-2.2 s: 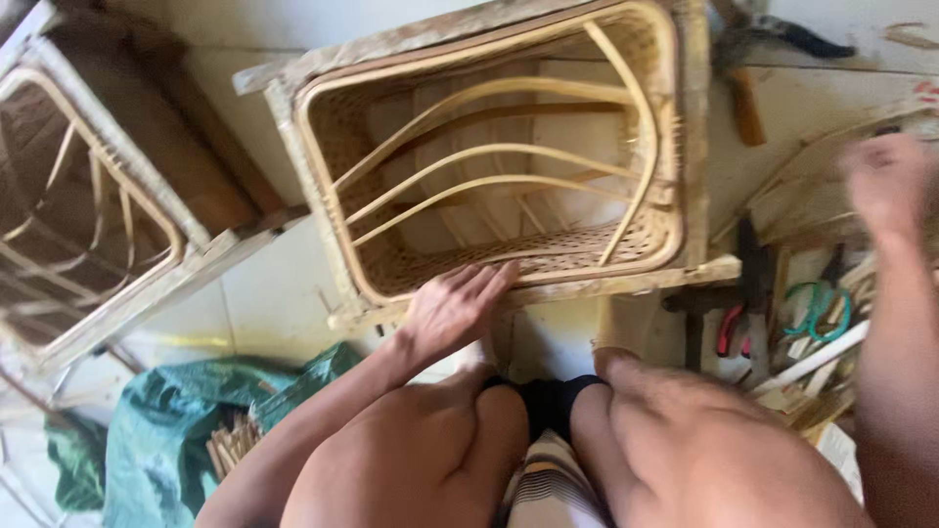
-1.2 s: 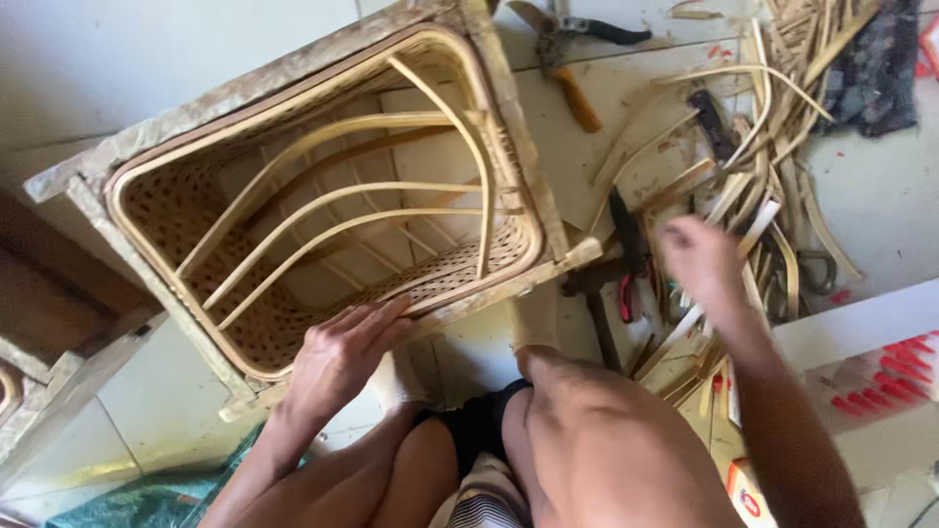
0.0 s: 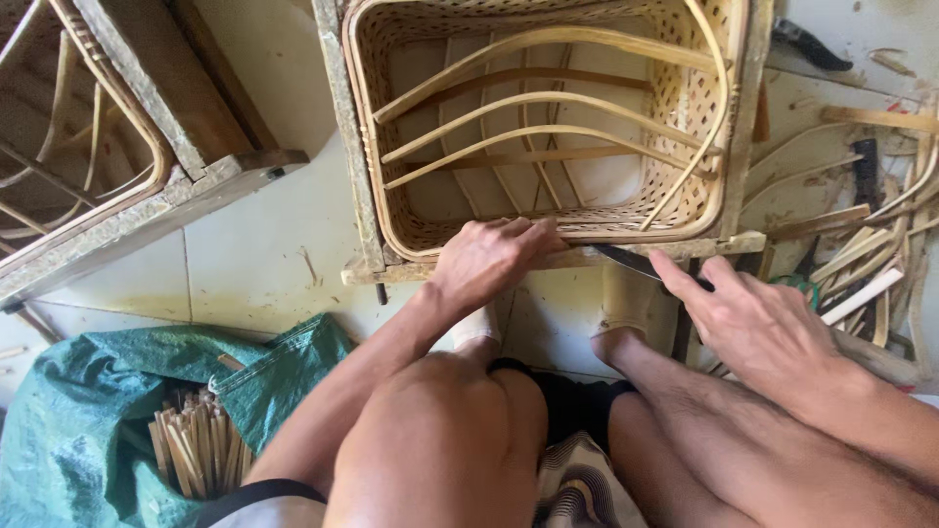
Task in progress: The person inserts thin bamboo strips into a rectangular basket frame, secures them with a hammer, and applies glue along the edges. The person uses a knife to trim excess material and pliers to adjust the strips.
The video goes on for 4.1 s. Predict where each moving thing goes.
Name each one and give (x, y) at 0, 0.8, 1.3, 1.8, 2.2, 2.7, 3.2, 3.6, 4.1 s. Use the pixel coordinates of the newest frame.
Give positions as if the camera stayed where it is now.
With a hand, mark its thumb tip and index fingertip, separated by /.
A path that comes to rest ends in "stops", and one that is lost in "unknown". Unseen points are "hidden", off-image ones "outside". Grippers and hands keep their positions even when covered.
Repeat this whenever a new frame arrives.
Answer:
dark-bladed knife: (653, 268) (668, 271) (802, 278) (901, 282) (901, 282) hidden hidden hidden hidden
thin bamboo strip: (880, 117) (880, 117) (880, 117) (880, 117) (937, 191) (663, 168) (665, 150) (651, 172) (625, 109)
left hand: (555, 256)/(552, 219) (529, 257)/(542, 230) (513, 267)/(539, 232) (510, 259)/(538, 232) (537, 268)/(559, 237) (541, 276)/(560, 242) (579, 136)/(613, 93) (583, 15)/outside (505, 68)/outside
right hand: (714, 310)/(660, 248) (711, 312)/(667, 253) (668, 425)/(669, 358) (847, 267)/(863, 269) (693, 371)/(709, 323) outside (654, 50)/(661, 17) (630, 43)/(635, 17) (880, 61)/(881, 22)

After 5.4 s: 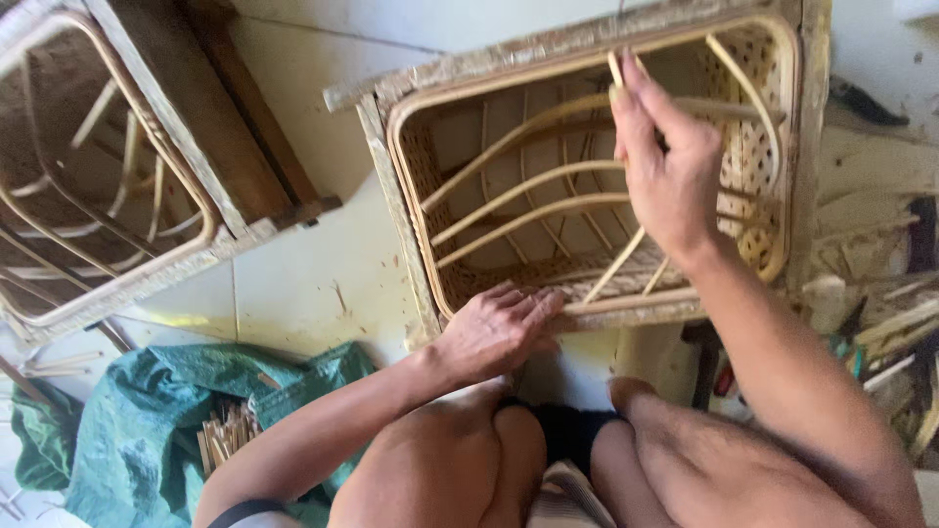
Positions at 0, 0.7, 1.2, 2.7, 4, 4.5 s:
thin bamboo strip: (643, 183) (571, 159) (624, 167) stops
thin bamboo strip: hidden hidden hidden (561, 205) (522, 192) (522, 192)
wide bamboo strip: hidden hidden hidden hidden (822, 280) (497, 178)
left hand: (542, 327)/(558, 286) (539, 98)/(575, 51) (485, 311)/(513, 292) (473, 98)/(512, 58) (485, 320)/(483, 283) (355, 181)/(329, 149)
right hand: (623, 107)/(619, 71) (567, 124)/(573, 121) (906, 212)/(896, 240) (521, 126)/(518, 89) (595, 387)/(612, 339) (481, 135)/(479, 89)

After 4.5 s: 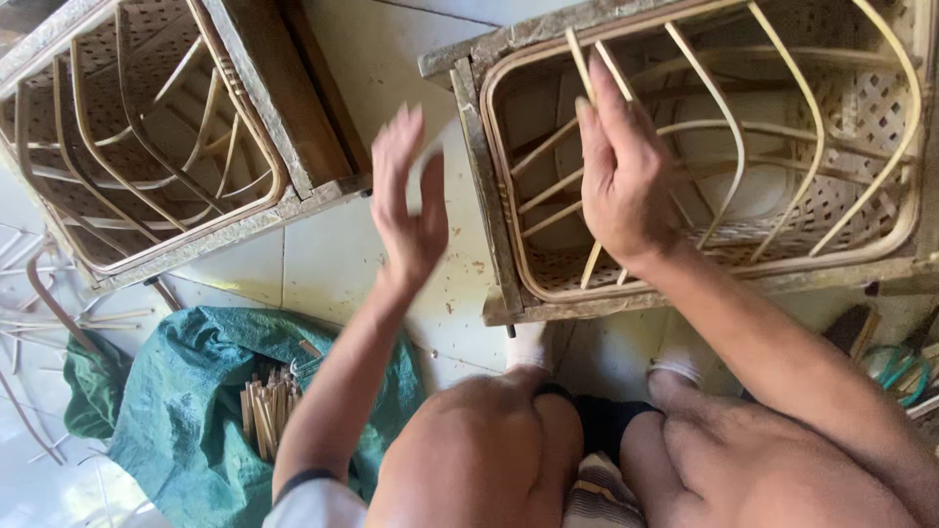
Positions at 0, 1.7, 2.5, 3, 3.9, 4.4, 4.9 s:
hammer: hidden (813, 385) (639, 362) (527, 171) (598, 67) (610, 42) outside
wide bamboo strip: (602, 161) (630, 181) stops
left hand: (442, 157)/(427, 121) (554, 319)/(595, 290) (468, 259)/(480, 225) (450, 260)/(477, 228) outside/(501, 22) outside outside/(638, 12)
right hand: (588, 116)/(602, 66) (736, 465)/(734, 436) (672, 379)/(654, 337) (551, 218)/(534, 177) (618, 106)/(617, 50) (650, 86)/(645, 39) (892, 50)/(879, 19)

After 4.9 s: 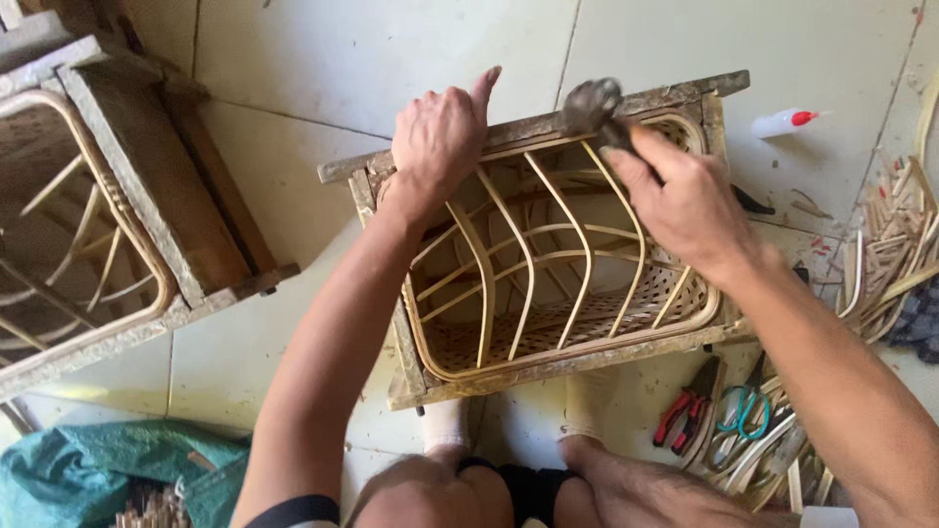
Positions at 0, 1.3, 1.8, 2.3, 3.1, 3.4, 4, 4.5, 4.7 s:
woven basket in wooden frame: (546, 246) (546, 246) (546, 246) (546, 246) (472, 232) (472, 182) (504, 230) stops
hammer: (610, 129) (770, 278) (713, 395) (608, 388) (677, 125) (701, 240) (666, 345) (586, 410) (543, 422)
left hand: (489, 70)/(460, 136) (433, 394)/(476, 374) (443, 403)/(485, 375) (446, 394)/(453, 372) (375, 322)/(285, 291) (340, 172)/(275, 128) (420, 338)/(398, 289) (408, 339)/(394, 298) (361, 325)/(397, 300)
right hand: (624, 165)/(615, 143) (759, 313)/(755, 297) (695, 406)/(706, 376) (625, 405)/(620, 358) (662, 149)/(685, 148) (676, 249)/(682, 255) (675, 377)/(672, 368) (598, 419)/(587, 379) (562, 433)/(542, 391)

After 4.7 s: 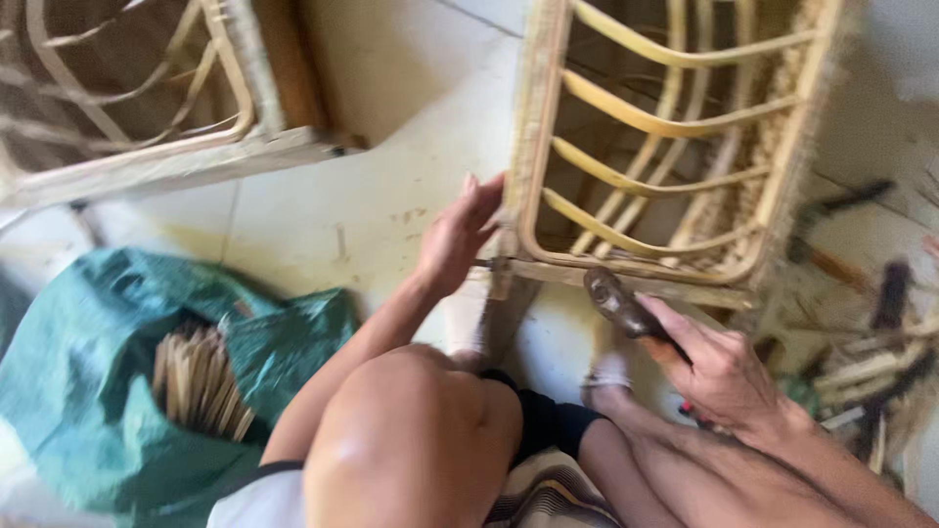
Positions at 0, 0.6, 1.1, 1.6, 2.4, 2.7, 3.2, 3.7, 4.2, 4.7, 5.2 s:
woven basket in wooden frame: (668, 117) (674, 68) (682, 97) (677, 98) (660, 96) stops
hammer: (638, 320) (533, 126) (814, 309) (691, 373) (685, 361) stops
red-handled pliers: (693, 411) (693, 411) (693, 411) (693, 411) (740, 392) (748, 382) (814, 175) (609, 47) (608, 36) (589, 53) (831, 239)
left hand: (471, 183)/(506, 177) (508, 235)/(490, 175) (569, 283)/(580, 238) (562, 271)/(572, 236) (540, 283)/(551, 249) (540, 285)/(544, 249) (507, 109)/(498, 80) (530, 62)/(517, 24) (529, 57)/(508, 22) (507, 151)/(498, 115) (452, 230)/(450, 213)
right hand: (646, 344)/(643, 293) (543, 149)/(543, 111) (788, 332)/(810, 302) (697, 402)/(710, 398) (694, 391)/(730, 385) (729, 382)/(723, 390) (803, 246)/(788, 222) (647, 99)/(640, 96) (657, 72)/(695, 85) (648, 86)/(675, 99) (796, 275)/(801, 269)

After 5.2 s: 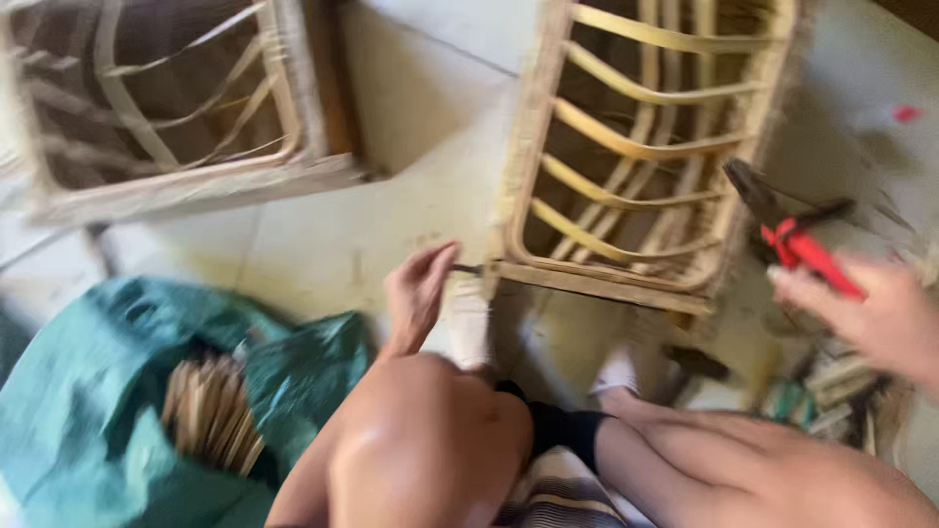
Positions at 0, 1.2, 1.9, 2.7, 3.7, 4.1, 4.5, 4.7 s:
woven basket in wooden frame: (653, 125) (630, 140) stops
red-handled pliers: (792, 238) (775, 330) (810, 215) (850, 3) (797, 155) (771, 165) stops
glue bottle with red cap: (895, 117) (895, 117) (895, 117) (895, 117) (895, 117) (870, 128) (826, 34) outside
left hand: (452, 252)/(449, 238) (511, 296)/(560, 271) (526, 296)/(538, 256) (523, 299)/(541, 259) (520, 303)/(535, 265) (520, 310)/(532, 273) (533, 334)/(533, 269) (513, 228)/(503, 180)
right hand: (767, 274)/(772, 270) (743, 348)/(786, 324) (773, 246)/(816, 204) (819, 73)/(860, 22) (788, 180)/(806, 160) (846, 113)/(887, 111) (798, 74)/(829, 49) (700, 33)/outside

